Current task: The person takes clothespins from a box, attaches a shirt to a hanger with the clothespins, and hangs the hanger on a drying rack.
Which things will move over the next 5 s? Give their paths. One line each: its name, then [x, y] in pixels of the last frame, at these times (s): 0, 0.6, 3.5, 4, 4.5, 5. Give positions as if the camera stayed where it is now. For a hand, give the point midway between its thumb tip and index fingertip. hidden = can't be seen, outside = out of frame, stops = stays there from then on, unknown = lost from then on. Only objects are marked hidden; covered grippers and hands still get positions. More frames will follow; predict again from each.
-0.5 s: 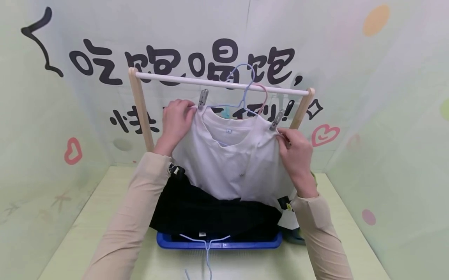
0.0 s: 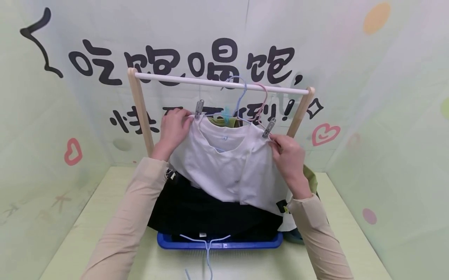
left hand: [186, 116] [188, 119] [164, 231] [162, 230] [161, 217] [162, 205]

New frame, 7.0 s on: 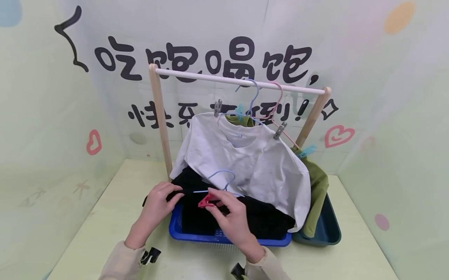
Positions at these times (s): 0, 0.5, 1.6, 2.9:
red clothespin: [208, 201] [192, 190] [187, 191] [187, 189]
right hand: [202, 198] [185, 187] [180, 190] [269, 205]

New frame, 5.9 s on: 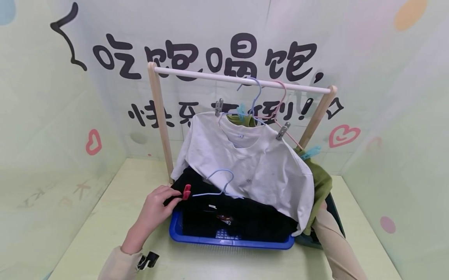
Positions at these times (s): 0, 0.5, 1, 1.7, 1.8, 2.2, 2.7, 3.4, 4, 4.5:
red clothespin: [187, 192] [187, 192] [187, 193] [187, 193] [187, 192] [186, 194] [186, 195] [184, 197] [182, 198] [180, 178]
red clothespin: hidden hidden hidden [323, 213] [317, 213] [281, 210] [261, 198] [254, 201] [251, 206] [257, 191]
left hand: [174, 197] [175, 198] [175, 198] [175, 198] [175, 198] [174, 199] [173, 200] [172, 200] [170, 202] [170, 184]

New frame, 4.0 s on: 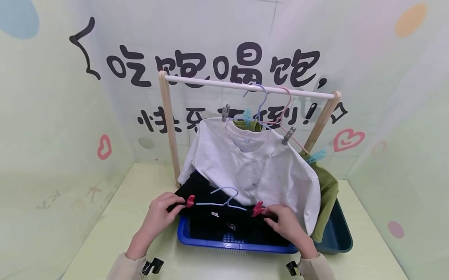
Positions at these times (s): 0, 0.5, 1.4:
red clothespin: [190, 201] [189, 181] hidden
red clothespin: [257, 208] [264, 193] hidden
left hand: [178, 204] [178, 187] unknown
right hand: [258, 217] [267, 204] unknown

